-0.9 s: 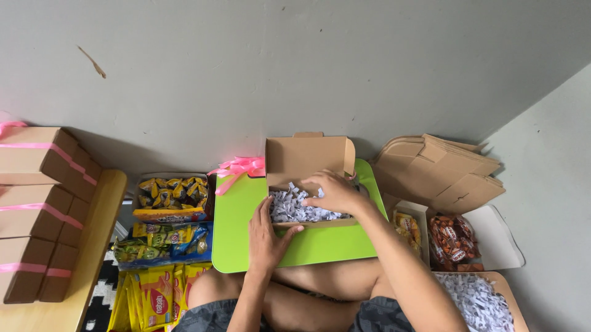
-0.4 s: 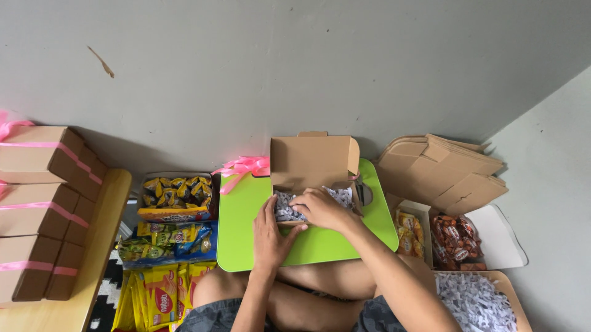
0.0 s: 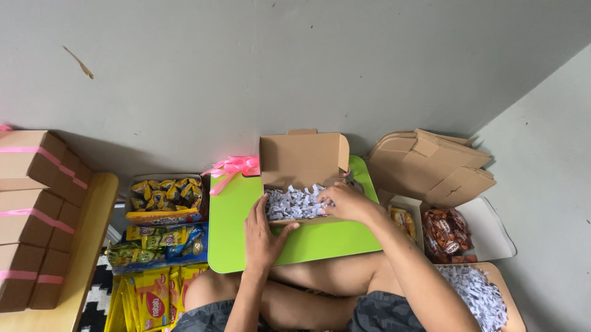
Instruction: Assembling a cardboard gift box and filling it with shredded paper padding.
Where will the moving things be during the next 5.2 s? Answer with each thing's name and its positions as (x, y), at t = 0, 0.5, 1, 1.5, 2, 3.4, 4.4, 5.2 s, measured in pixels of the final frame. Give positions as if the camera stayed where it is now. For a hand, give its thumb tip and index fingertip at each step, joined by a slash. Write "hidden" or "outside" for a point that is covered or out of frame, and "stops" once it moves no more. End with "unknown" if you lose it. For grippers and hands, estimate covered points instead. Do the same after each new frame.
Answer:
left hand: (300, 226)/(266, 195) (300, 226)/(266, 195) (300, 227)/(266, 195) (299, 226)/(266, 195) (298, 227)/(266, 195) (298, 227)/(267, 196) (285, 217)/(251, 194) (447, 290)/(454, 265)
right hand: (325, 207)/(319, 198) (324, 214)/(326, 202) (282, 211)/(282, 210) (331, 204)/(326, 202) (289, 215)/(294, 207) (335, 211)/(330, 211) (459, 271)/(457, 267) (448, 275)/(452, 273)

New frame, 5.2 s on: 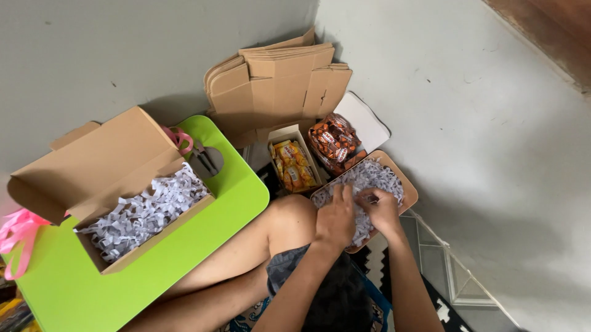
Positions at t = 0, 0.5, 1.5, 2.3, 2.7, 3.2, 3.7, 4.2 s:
handful of white shredded paper: (369, 197) (384, 204) (413, 207) (168, 186) hidden hidden hidden hidden
layer of white shredded paper padding: (146, 212) (146, 212) (146, 212) (146, 212) (140, 219) (143, 214) (135, 216) (157, 206)
left hand: (350, 217)/(349, 190) (379, 218)/(372, 195) (365, 229)/(367, 211) (155, 244)/(119, 251) (137, 247)/(99, 248) (132, 245)/(96, 249) (141, 237)/(107, 242) (144, 237)/(112, 240)
right hand: (353, 197)/(357, 193) (394, 197)/(384, 192) (420, 189)/(419, 189) (135, 182)/(157, 193) (147, 224)/(156, 207) (170, 208)/(174, 203) (131, 224)/(124, 225) (188, 195)/(182, 194)

